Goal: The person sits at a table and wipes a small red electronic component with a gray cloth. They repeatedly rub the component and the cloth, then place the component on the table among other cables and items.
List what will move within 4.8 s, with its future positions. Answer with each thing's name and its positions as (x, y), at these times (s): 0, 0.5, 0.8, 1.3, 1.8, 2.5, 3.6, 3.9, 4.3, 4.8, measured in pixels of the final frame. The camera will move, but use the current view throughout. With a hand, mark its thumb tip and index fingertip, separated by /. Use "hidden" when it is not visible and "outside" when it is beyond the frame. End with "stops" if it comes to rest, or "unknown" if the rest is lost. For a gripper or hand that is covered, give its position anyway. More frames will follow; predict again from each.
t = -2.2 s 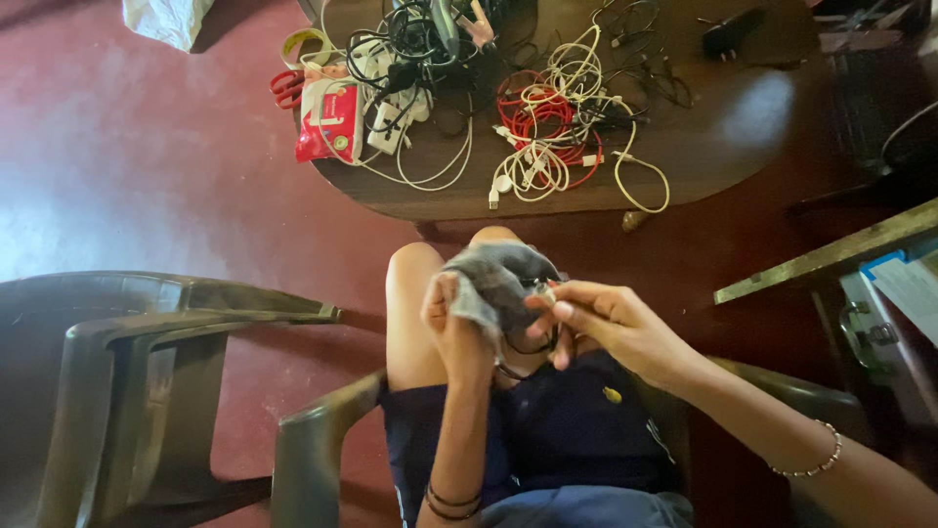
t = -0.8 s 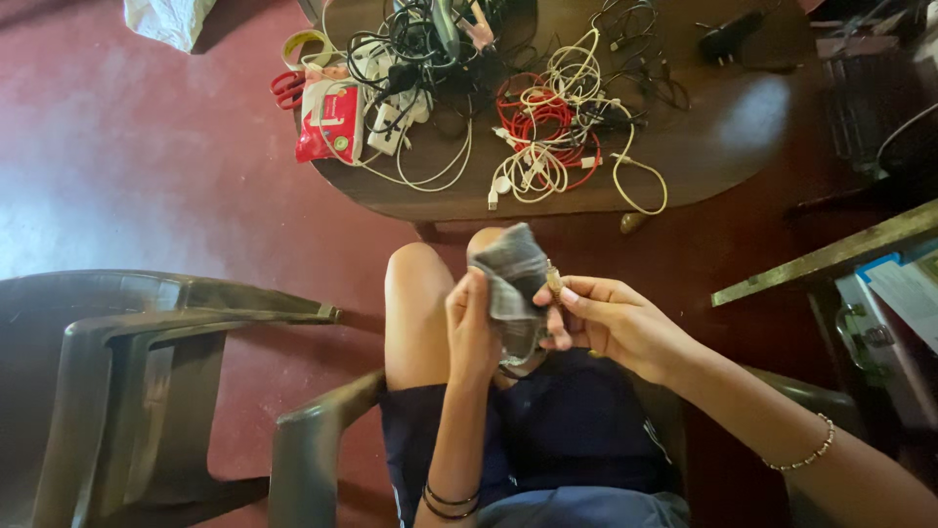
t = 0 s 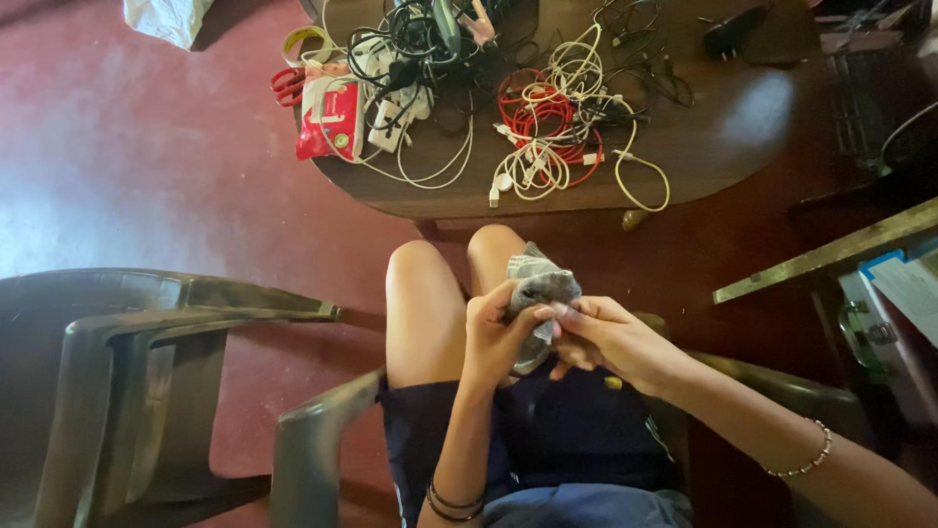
gray plaid cloth: (539, 289) (484, 300) (424, 290) (474, 328) (473, 336) (588, 296) (644, 359) (551, 375) (532, 368) (525, 374)
black RCA cable with red, white and yellow plugs: (551, 326) (538, 323) (548, 308) (536, 305) (483, 306) (487, 341) (509, 342) (514, 338) (504, 331) (504, 330)
left hand: (546, 305)/(545, 293) (432, 273)/(462, 276) (339, 309)/(361, 284) (460, 276)/(500, 274) (489, 275)/(497, 270) (471, 318)/(479, 298) (522, 322)/(522, 298) (526, 326)/(524, 296) (511, 320)/(500, 295) (512, 313)/(501, 306)
right hand: (558, 306)/(559, 338) (558, 315)/(533, 326) (572, 291)/(544, 288) (554, 284)/(530, 294) (510, 291)/(505, 276) (653, 319)/(643, 303) (743, 349)/(724, 342) (557, 332)/(551, 316) (543, 321)/(576, 300) (533, 335)/(538, 316)

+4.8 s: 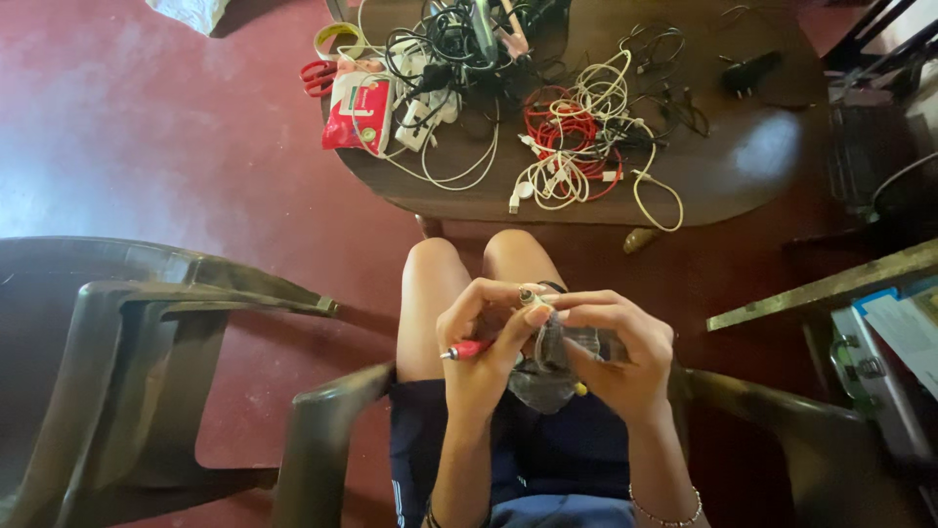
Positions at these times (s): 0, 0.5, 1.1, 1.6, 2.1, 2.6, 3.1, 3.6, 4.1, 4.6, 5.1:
gray plaid cloth: (548, 370) (554, 374) (561, 361) (537, 364) (514, 312) (520, 268) (517, 286) (511, 247) (524, 242) (509, 252) (506, 254)
black RCA cable with red, white and yellow plugs: (531, 326) (525, 324) (538, 290) (524, 251) (507, 230) (501, 212) (504, 205) (506, 191) (518, 166) (499, 174) (500, 182)
left hand: (540, 309)/(529, 301) (549, 299)/(539, 305) (552, 261)/(543, 262) (532, 225)/(527, 227) (514, 193)/(511, 204) (495, 174)/(509, 181) (516, 174)/(521, 167) (511, 163)/(519, 159) (521, 147)/(522, 143) (516, 150)/(512, 137) (512, 161)/(512, 145)
right hand: (557, 333)/(566, 313) (565, 321)/(580, 308) (557, 286)/(575, 272) (541, 256)/(544, 243) (518, 230)/(524, 218) (557, 199)/(560, 195) (536, 214)/(524, 207) (523, 194)/(516, 191) (558, 194)/(540, 198) (527, 190)/(521, 185) (532, 195)/(521, 190)

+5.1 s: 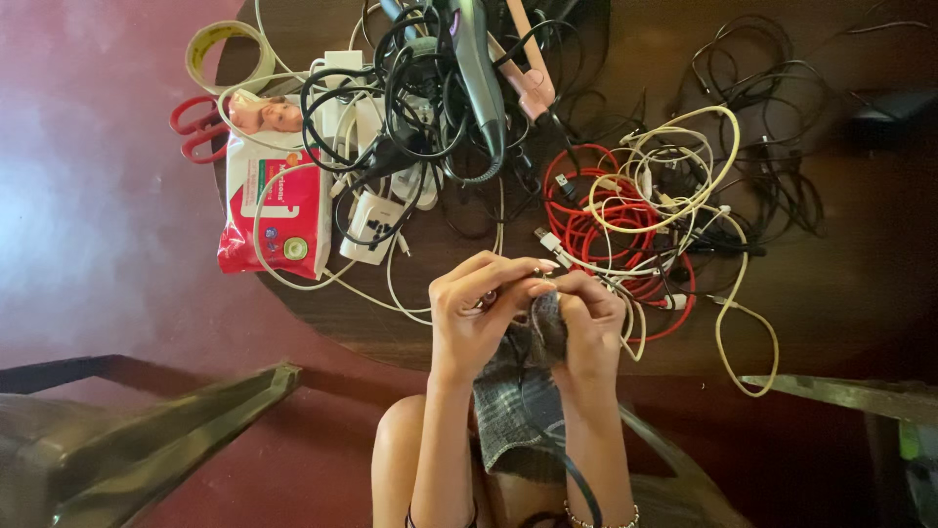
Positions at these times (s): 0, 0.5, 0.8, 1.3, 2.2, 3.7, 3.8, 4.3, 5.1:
gray plaid cloth: (522, 389) (512, 381) (513, 371) (516, 397) (520, 356) (549, 320) stops
black RCA cable with red, white and yellow plugs: (519, 320) (509, 301) (508, 294) (512, 320) (530, 306) (563, 280) stops
left hand: (537, 280)/(538, 259) (526, 265)/(528, 248) (522, 259)/(523, 243) (519, 291)/(518, 277) (546, 251)/(546, 240) (560, 213)/(565, 199) (562, 216)/(568, 199) (583, 221)/(585, 200) (575, 212)/(577, 193)
right hand: (560, 294)/(545, 291) (544, 282)/(533, 278) (541, 276)/(531, 270) (525, 300)/(519, 297) (558, 247)/(547, 252) (573, 213)/(554, 207) (571, 219)/(557, 209) (594, 214)/(570, 215) (586, 215)/(563, 209)

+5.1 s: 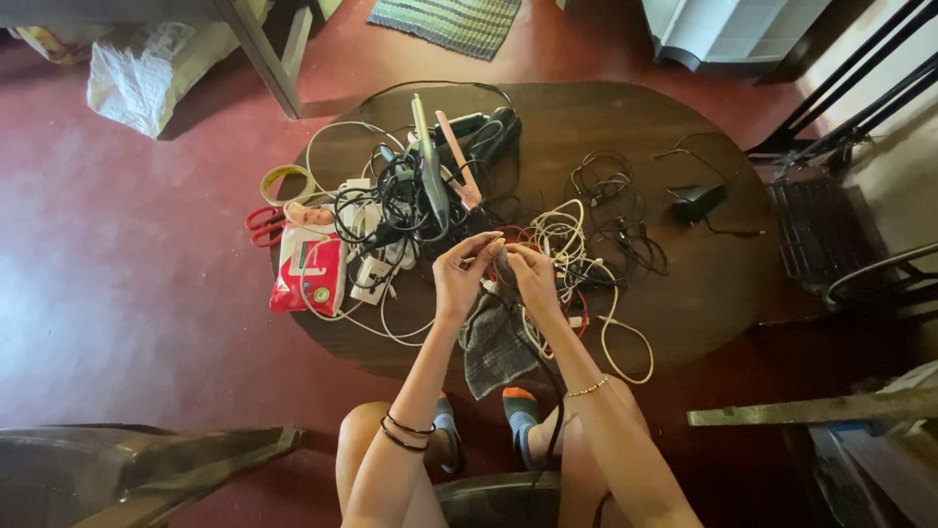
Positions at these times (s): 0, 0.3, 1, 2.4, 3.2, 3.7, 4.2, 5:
gray plaid cloth: (495, 334) (498, 338) (505, 308) (493, 320) (497, 330) (497, 332) (495, 319) (494, 325)
right hand: (511, 255)/(497, 252) (514, 254)/(498, 251) (550, 230)/(540, 216) (511, 254)/(504, 249) (515, 251)/(509, 250) (504, 255)/(500, 249) (520, 251)/(509, 249) (508, 256)/(499, 252)

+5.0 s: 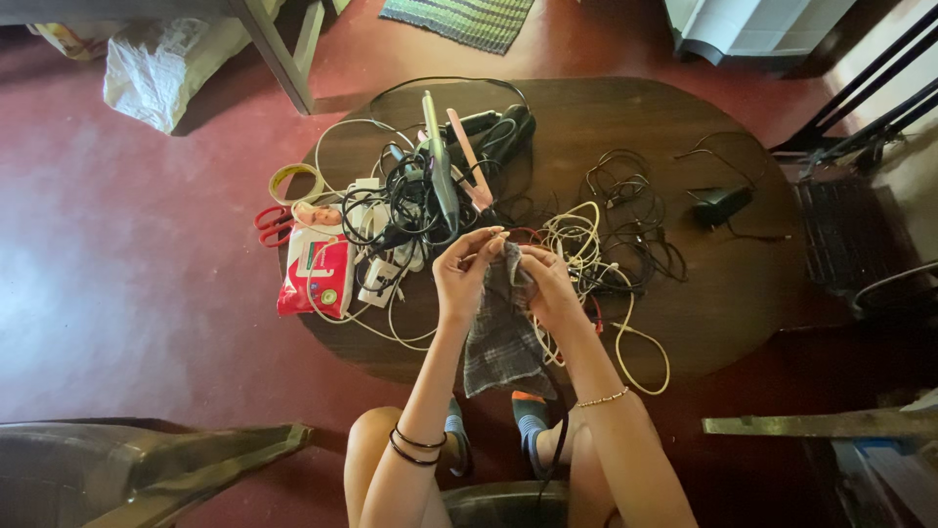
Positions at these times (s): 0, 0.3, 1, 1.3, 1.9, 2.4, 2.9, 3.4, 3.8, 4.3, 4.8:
right hand: (517, 255)/(508, 251) (516, 256)/(509, 254) (535, 243)/(518, 241) (510, 257)/(507, 248) (512, 254)/(504, 252) (520, 254)/(515, 258) (527, 251)/(513, 249) (515, 258)/(509, 255) (533, 247)/(522, 251) (518, 259)/(508, 255) (520, 253)/(505, 250)

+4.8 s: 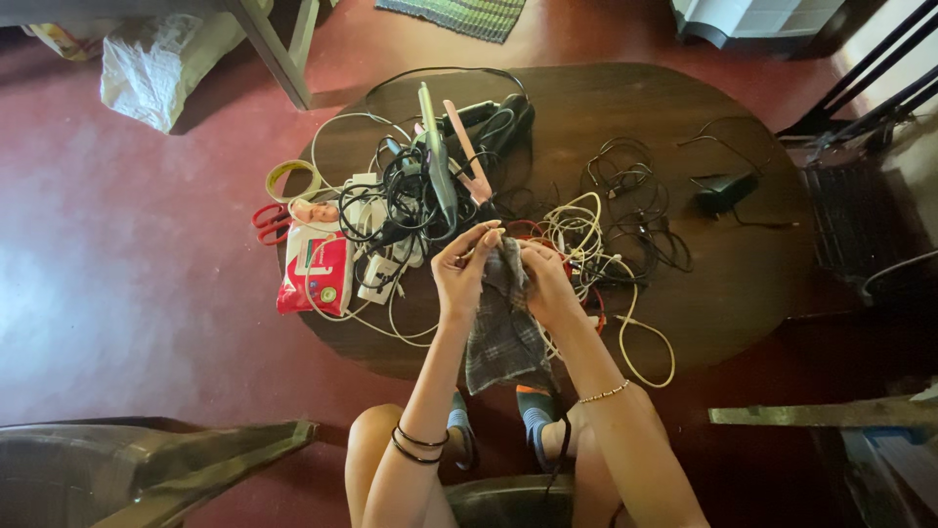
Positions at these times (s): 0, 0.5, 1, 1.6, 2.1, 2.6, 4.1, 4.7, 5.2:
gray plaid cloth: (503, 320) (502, 321) (502, 310) (497, 326) (500, 330) (506, 334) (500, 303) (507, 296) (507, 307)
black RCA cable with red, white and yellow plugs: (491, 276) (492, 283) (483, 274) (482, 279) (468, 310) (489, 328) (484, 285) (479, 276) (487, 284)
left hand: (493, 234)/(494, 220) (491, 234)/(492, 221) (483, 234)/(483, 219) (478, 230)/(485, 219) (380, 222)/(391, 205) (435, 227)/(410, 206) (495, 257)/(487, 254) (484, 250)/(491, 252) (507, 258)/(507, 250)
right hand: (520, 247)/(505, 244) (515, 252)/(505, 247) (526, 233)/(511, 241) (496, 251)/(486, 256) (514, 261)/(500, 266) (503, 276)/(499, 286) (510, 246)/(506, 234) (531, 227)/(515, 237) (540, 222)/(530, 226)

